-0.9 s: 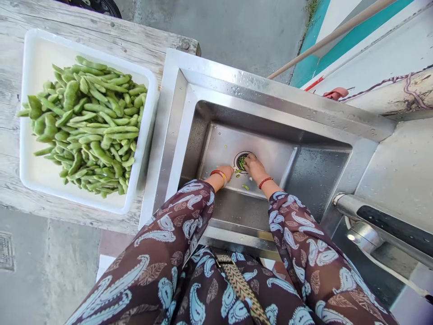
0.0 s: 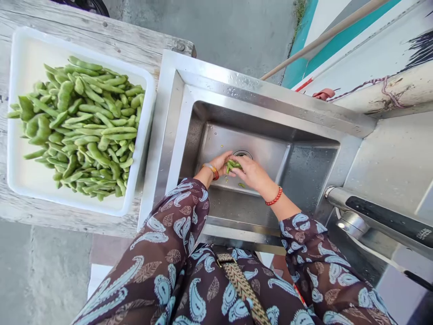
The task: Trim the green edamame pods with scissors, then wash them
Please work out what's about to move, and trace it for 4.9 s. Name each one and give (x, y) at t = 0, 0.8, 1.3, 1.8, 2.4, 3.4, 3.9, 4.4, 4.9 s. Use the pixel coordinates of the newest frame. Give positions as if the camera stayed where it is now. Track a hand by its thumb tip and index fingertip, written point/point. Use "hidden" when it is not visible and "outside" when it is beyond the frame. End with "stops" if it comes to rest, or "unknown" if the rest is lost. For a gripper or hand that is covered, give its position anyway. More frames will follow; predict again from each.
handful of green edamame pods: (233, 165) (226, 165) (226, 165) (227, 165) (237, 163) (240, 158) (229, 152) stops
left hand: (235, 153)/(237, 162) (235, 160)/(232, 158) (232, 161)/(231, 159) (232, 161)/(230, 159) (243, 160)/(239, 159) (245, 164)/(241, 164) (240, 159)/(235, 154) (237, 150)/(233, 152) (236, 152)/(233, 153)
right hand: (237, 165)/(234, 159) (248, 163)/(244, 160) (239, 164)/(240, 159) (237, 162)/(239, 161) (247, 160)/(246, 158) (250, 155)/(248, 161) (241, 164)/(240, 161) (240, 166)/(239, 162) (250, 160)/(248, 160)

